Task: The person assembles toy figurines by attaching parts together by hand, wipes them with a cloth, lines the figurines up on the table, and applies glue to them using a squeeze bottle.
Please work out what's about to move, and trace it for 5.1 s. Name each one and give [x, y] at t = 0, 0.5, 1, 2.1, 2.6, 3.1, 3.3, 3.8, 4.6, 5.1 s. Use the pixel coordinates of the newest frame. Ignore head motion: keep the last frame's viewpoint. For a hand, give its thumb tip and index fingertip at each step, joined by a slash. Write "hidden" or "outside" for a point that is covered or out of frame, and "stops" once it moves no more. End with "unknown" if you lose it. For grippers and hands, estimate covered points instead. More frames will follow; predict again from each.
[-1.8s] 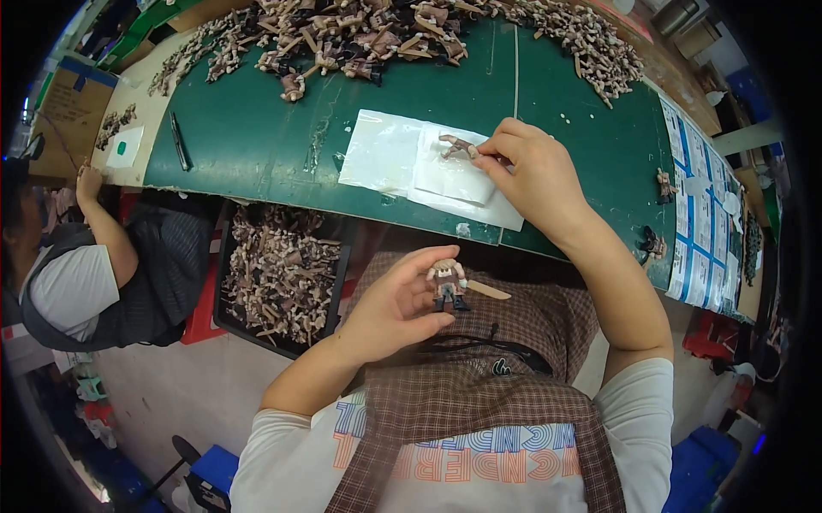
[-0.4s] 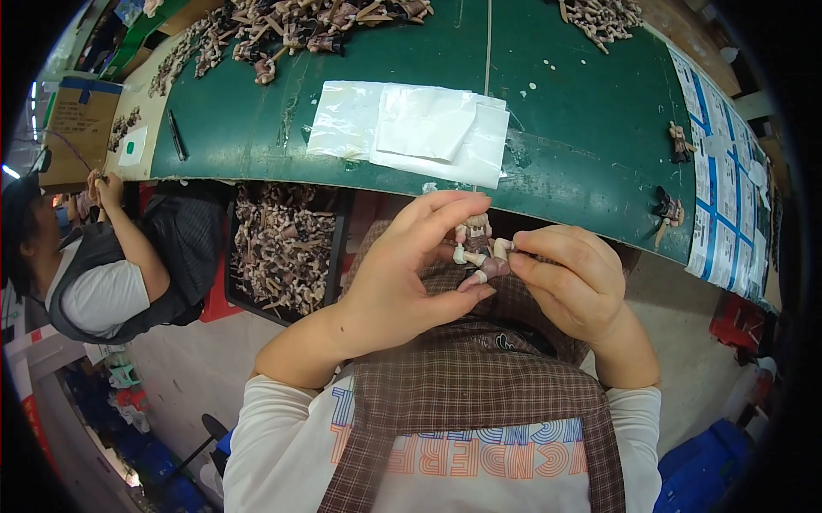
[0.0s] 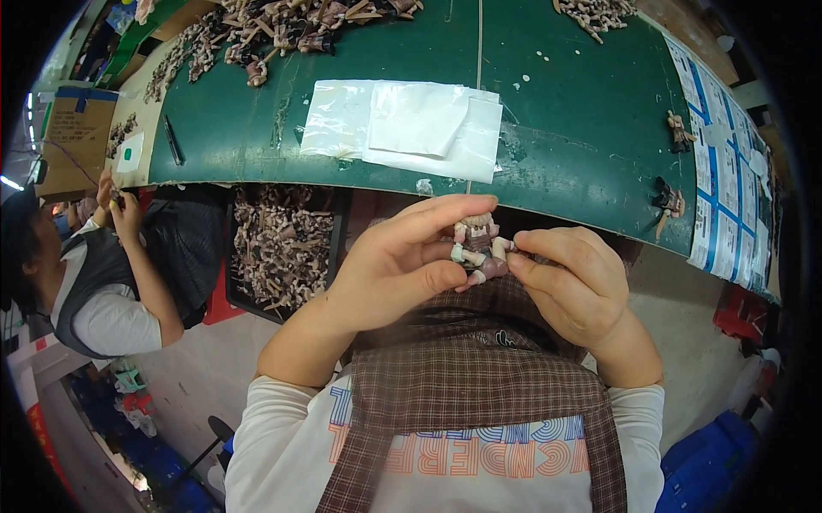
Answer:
brown toy figurine body with sword: [477, 236] [463, 222] [472, 242] hidden hidden hidden hidden hidden hidden hidden
brown toy figurine body with sword: [669, 201] [669, 201] [669, 201] [669, 201] [633, 189] [514, 239] [478, 253] [469, 252] [404, 232] [407, 213]
small toy limb part: [488, 265] [469, 237] [469, 236] hidden hidden hidden hidden [583, 105] [422, 102] [461, 151]
left hand: [470, 276]/[480, 193] [451, 222]/[467, 181] [456, 229]/[479, 212] [226, 270]/[216, 273] [553, 252]/[564, 226] [526, 264]/[533, 204] [485, 297]/[501, 214] [475, 294]/[491, 216] [419, 272]/[417, 192] [423, 252]/[414, 174]
right hand: [520, 275]/[523, 259] [500, 255]/[499, 225] [491, 261]/[488, 229] [597, 234]/[617, 211] [620, 207]/[647, 156] [570, 23]/[576, 8] [571, 46]/[572, 29] [605, 123]/[606, 110] [445, 118]/[456, 117] [496, 163]/[488, 147]

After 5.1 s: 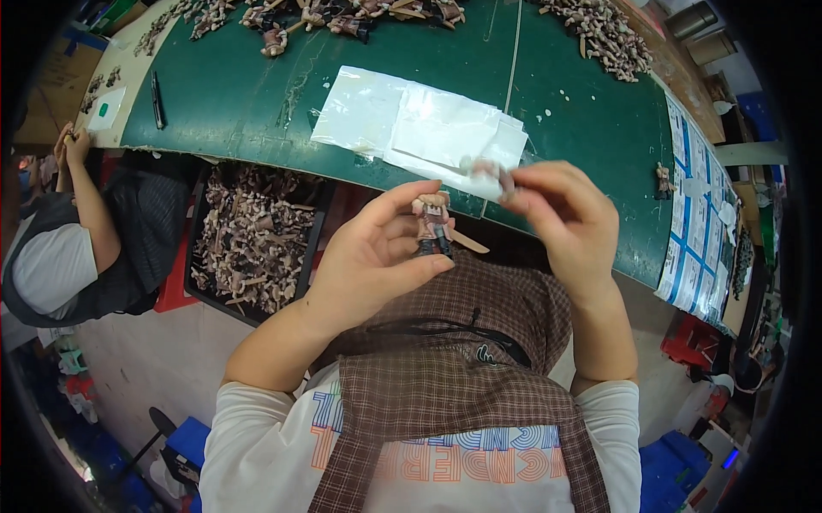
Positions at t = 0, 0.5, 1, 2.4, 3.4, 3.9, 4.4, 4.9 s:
brown toy figurine body with sword: [433, 224] [484, 241] [512, 259] [469, 262] [263, 309] hidden hidden hidden
brown toy figurine body with sword: [664, 181] [664, 181] [664, 181] [664, 181] [664, 181] [664, 181] [596, 199] [511, 277]
small toy limb part: [489, 172] [487, 274] [502, 289] [466, 250] hidden hidden hidden hidden
left hand: [441, 266]/[436, 185] [480, 297]/[485, 203] [470, 304]/[496, 212] [452, 249]/[464, 229] [273, 309]/[259, 300] [291, 306]/[258, 278] [549, 209]/[555, 195] [521, 314]/[529, 230]
right hand: [521, 189]/[515, 173] [511, 286]/[514, 266] [514, 301]/[525, 279] [480, 275]/[492, 256] [463, 294]/[459, 275] [611, 223]/[630, 207] [588, 235]/[602, 177] [603, 71]/[610, 66]

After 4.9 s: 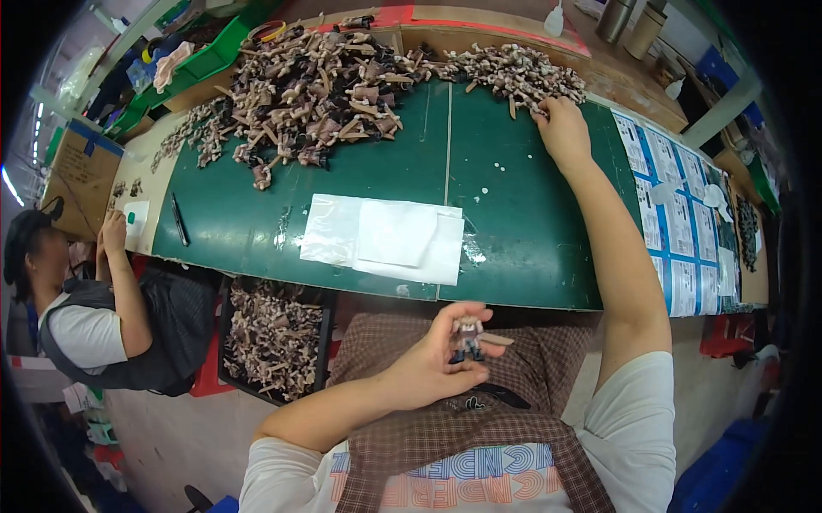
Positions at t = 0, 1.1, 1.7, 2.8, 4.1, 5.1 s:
brown toy figurine body with sword: [467, 340] [390, 344] [399, 320] [436, 334] [452, 332] [470, 338]
small toy limb part: hidden [389, 221] [426, 279] [450, 358] [451, 339] [465, 349]
left hand: [482, 369]/[476, 297] [391, 378]/[390, 307] [402, 354]/[392, 285] [427, 360]/[436, 303] [435, 333]/[448, 303] [470, 341]/[464, 291]
right hand: [532, 115]/[538, 106] [412, 231]/[417, 225] [446, 285]/[444, 271] [483, 363]/[473, 346] [467, 349]/[466, 327] [692, 190]/[702, 184]

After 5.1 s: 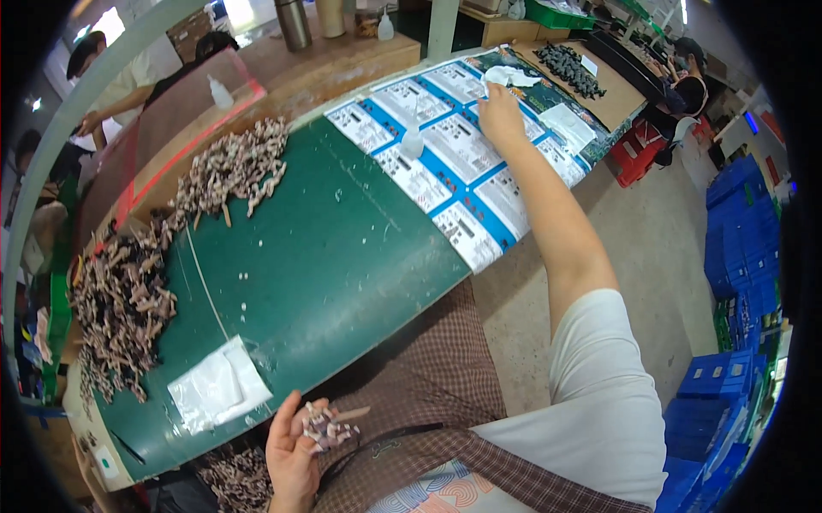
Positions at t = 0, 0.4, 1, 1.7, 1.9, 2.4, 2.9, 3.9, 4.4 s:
brown toy figurine body with sword: [324, 425] [343, 431] [343, 422] [326, 439] [322, 443] [282, 496] hidden hidden hidden
small toy limb part: [321, 437] [337, 438] [347, 442] [337, 451] [335, 453] [285, 500] hidden hidden hidden
crumpled white wiping cloth: [509, 77] [502, 77] [384, 363] [257, 483] [305, 460] [313, 465] [333, 427] [403, 195] [403, 195]
left hand: [311, 434]/[294, 393] [333, 429]/[331, 402] [334, 440]/[334, 395] [319, 464]/[308, 431] [307, 461]/[300, 433] [266, 502]/[268, 488] [303, 495]/[277, 499] [155, 382]/[137, 374] [172, 316]/[155, 307]
right hand: [478, 99]/[487, 83] [495, 86]/[498, 84] [426, 339]/[429, 312] [327, 460]/[300, 463] [359, 428]/[341, 435] [349, 424]/[333, 428] [373, 385]/[361, 378] [293, 330]/[262, 316] [180, 293]/[150, 289]

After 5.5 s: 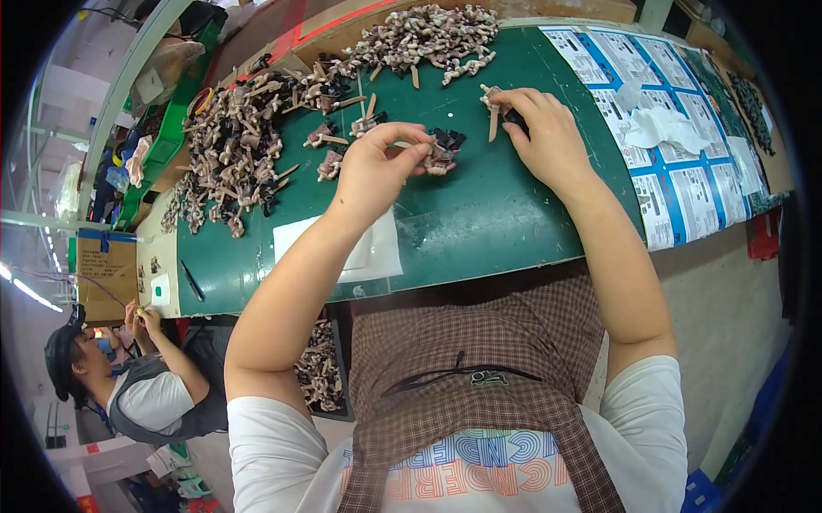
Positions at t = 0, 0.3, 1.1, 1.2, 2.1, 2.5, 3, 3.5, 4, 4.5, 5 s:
brown toy figurine body with sword: [439, 159] [467, 213] [451, 234] [456, 240] [443, 229] stops
brown toy figurine body with sword: [443, 140] [440, 143] [484, 203] [474, 223] [482, 231] [482, 235] [477, 230] hidden hidden hidden hidden
brown toy figurine body with sword: hidden hidden [524, 142] [524, 142] [522, 204] [521, 214] [504, 218] [515, 222] stops
brown toy figurine body with sword: [505, 110] [505, 110] [480, 109] [480, 109] [480, 109] [480, 109] [480, 109] [534, 118] [558, 195] [549, 221] [549, 221]
brown toy figurine body with sword: hidden hidden [500, 107] [500, 107] [500, 107] [500, 107] [500, 107] [500, 107] [500, 107] [508, 106] [540, 130]
left hand: [424, 150]/[428, 146] [447, 199]/[445, 171] [455, 270]/[464, 256] [456, 267]/[471, 232] [502, 273]/[505, 228] [495, 272]/[504, 234] [506, 270]/[512, 226] [521, 276]/[536, 240] [514, 280]/[533, 242] [521, 292]/[537, 248] [499, 301]/[514, 258]
right hand: [512, 125]/[498, 100] [511, 122]/[497, 99] [495, 218]/[489, 194] [497, 232]/[496, 209] [541, 212]/[550, 169] [543, 229]/[525, 208] [546, 209]/[533, 180] [566, 143]/[542, 126] [587, 213]/[562, 171] [518, 133]/[505, 89] [554, 127]/[543, 106]

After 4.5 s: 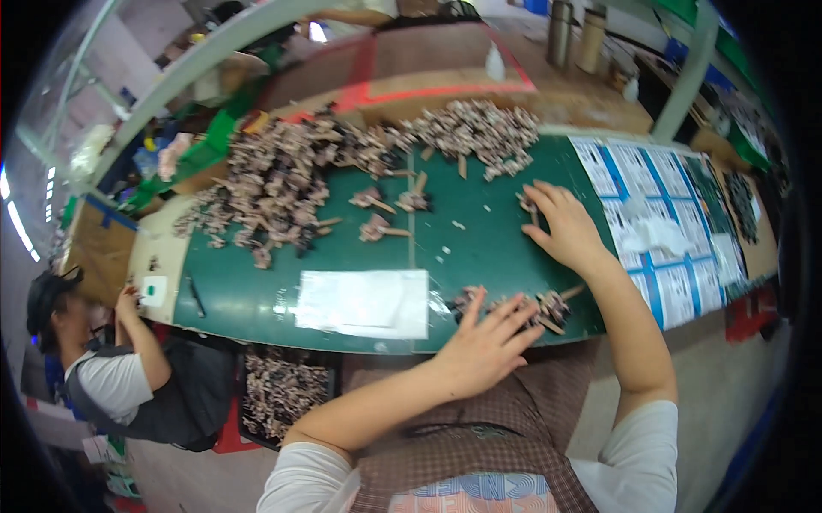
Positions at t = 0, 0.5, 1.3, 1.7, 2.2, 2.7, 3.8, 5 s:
brown toy figurine body with sword: [532, 205] [552, 228] [458, 256] stops
brown toy figurine body with sword: [415, 201] [415, 201] [415, 201] [412, 192] [498, 249] hidden hidden [572, 261]
brown toy figurine body with sword: [375, 228] [375, 228] [375, 228] [375, 228] [370, 218] [520, 244] [540, 262] [540, 262]
brown toy figurine body with sword: [367, 198] [367, 198] [367, 198] [367, 198] [367, 198] [367, 198] [498, 263] [498, 267]
left hand: [518, 363]/[539, 327] [501, 369]/[521, 333] [474, 372]/[480, 327] [458, 343]/[457, 298] [372, 230]/[376, 213] [526, 238]/[515, 209] [495, 250]/[497, 228] [339, 215]/[330, 194]
right hand: [532, 228]/[530, 189] [562, 225]/[556, 206] [464, 269]/[456, 237] [424, 204]/[407, 180] [510, 258]/[513, 238] [535, 248]/[531, 221] [579, 254]/[582, 226] [602, 248]/[600, 243]

